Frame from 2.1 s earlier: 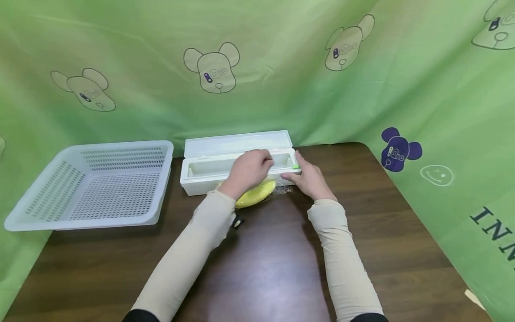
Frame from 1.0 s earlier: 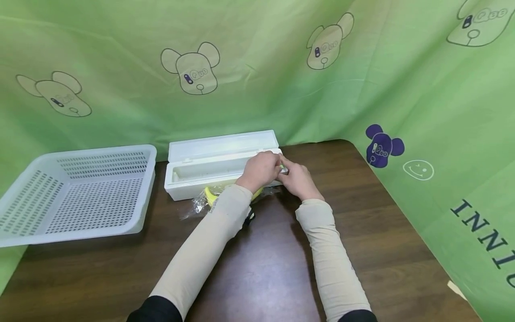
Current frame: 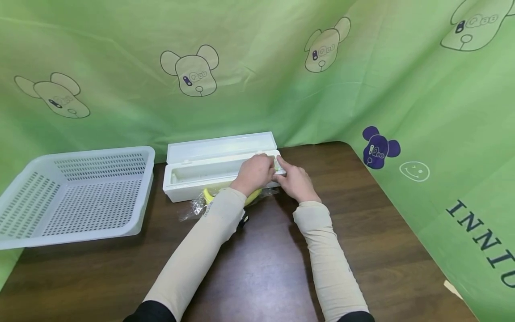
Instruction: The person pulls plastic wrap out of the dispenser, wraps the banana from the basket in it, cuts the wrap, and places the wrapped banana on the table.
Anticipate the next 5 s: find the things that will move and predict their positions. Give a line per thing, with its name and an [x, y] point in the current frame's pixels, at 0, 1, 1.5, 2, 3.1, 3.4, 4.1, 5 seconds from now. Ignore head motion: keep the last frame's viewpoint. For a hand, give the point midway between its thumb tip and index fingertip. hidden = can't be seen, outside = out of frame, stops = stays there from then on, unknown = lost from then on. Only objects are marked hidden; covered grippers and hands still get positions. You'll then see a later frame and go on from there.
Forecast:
green slide cutter: hidden hidden [259, 172] hidden hidden hidden [218, 176] [202, 178]
left hand: [285, 170] [275, 173] [270, 173] [264, 174] [246, 176] [240, 177] [230, 178] [211, 180]

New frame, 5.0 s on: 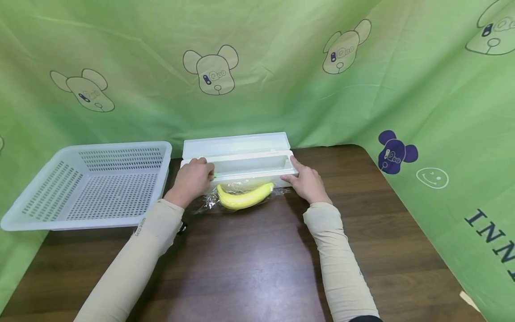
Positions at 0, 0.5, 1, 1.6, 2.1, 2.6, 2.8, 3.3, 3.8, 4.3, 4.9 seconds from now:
yellow banana bunch: [245, 199] [245, 199] [245, 199] [245, 199] [245, 199] [245, 199] [245, 199] [245, 199] [245, 199] [245, 213] [243, 214]
clear plastic wrap sheet: [242, 194] [242, 194] [242, 194] [242, 194] [242, 194] [242, 194] [242, 194] [238, 188] [230, 190] [225, 204] [220, 214]
green slide cutter: [215, 175] [206, 176] [200, 177] [191, 177] [185, 178] [185, 178] hidden hidden hidden [180, 177] [180, 177]
left hand: [225, 177] [217, 177] [206, 175] [199, 174] [193, 174] [192, 177] [203, 176] [222, 178] [219, 181] [220, 197] [215, 211]

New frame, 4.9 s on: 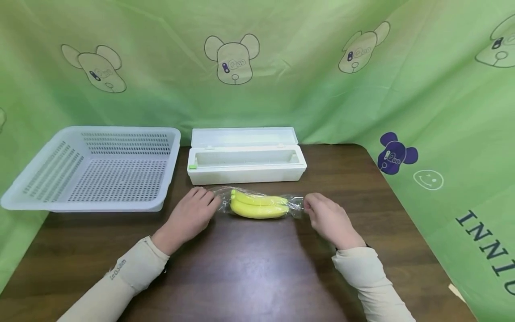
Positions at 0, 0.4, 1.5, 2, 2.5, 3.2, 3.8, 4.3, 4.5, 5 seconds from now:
yellow banana bunch: [258, 206] [258, 206] [258, 208] [257, 208] [256, 206] [253, 207] [249, 196] [257, 185] [257, 184] [244, 186]
clear plastic wrap sheet: [261, 202] [261, 202] [264, 205] [263, 205] [260, 203] [253, 206] [249, 195] [257, 184] [258, 183] [245, 185]
left hand: [227, 202] [238, 187] [237, 207] [243, 218] [240, 210] [256, 203] [250, 189] [260, 180] [264, 178] [239, 155]
right hand: [322, 211] [321, 206] [321, 216] [312, 215] [312, 212] [279, 204] [274, 200] [279, 189] [277, 187] [264, 195]

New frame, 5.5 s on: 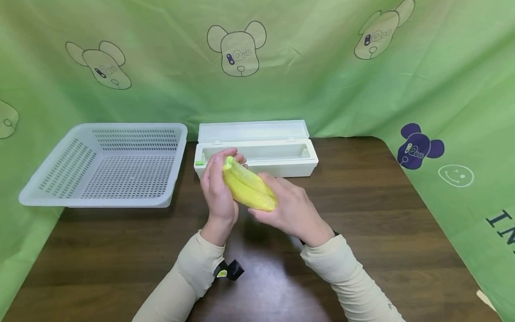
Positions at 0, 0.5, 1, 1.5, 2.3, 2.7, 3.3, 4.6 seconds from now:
yellow banana bunch: [249, 186] [250, 183] [253, 184] [253, 181] [259, 181] [260, 175] [273, 173] [310, 178]
clear plastic wrap sheet: [249, 185] [250, 183] [253, 183] [253, 180] [259, 180] [260, 173] [273, 171] [310, 177]
left hand: [243, 154] [234, 144] [254, 150] [250, 151] [238, 148] [243, 153] [255, 155] [301, 166]
right hand: [268, 195] [271, 192] [280, 189] [278, 185] [285, 174] [289, 152] [315, 147] [347, 165]

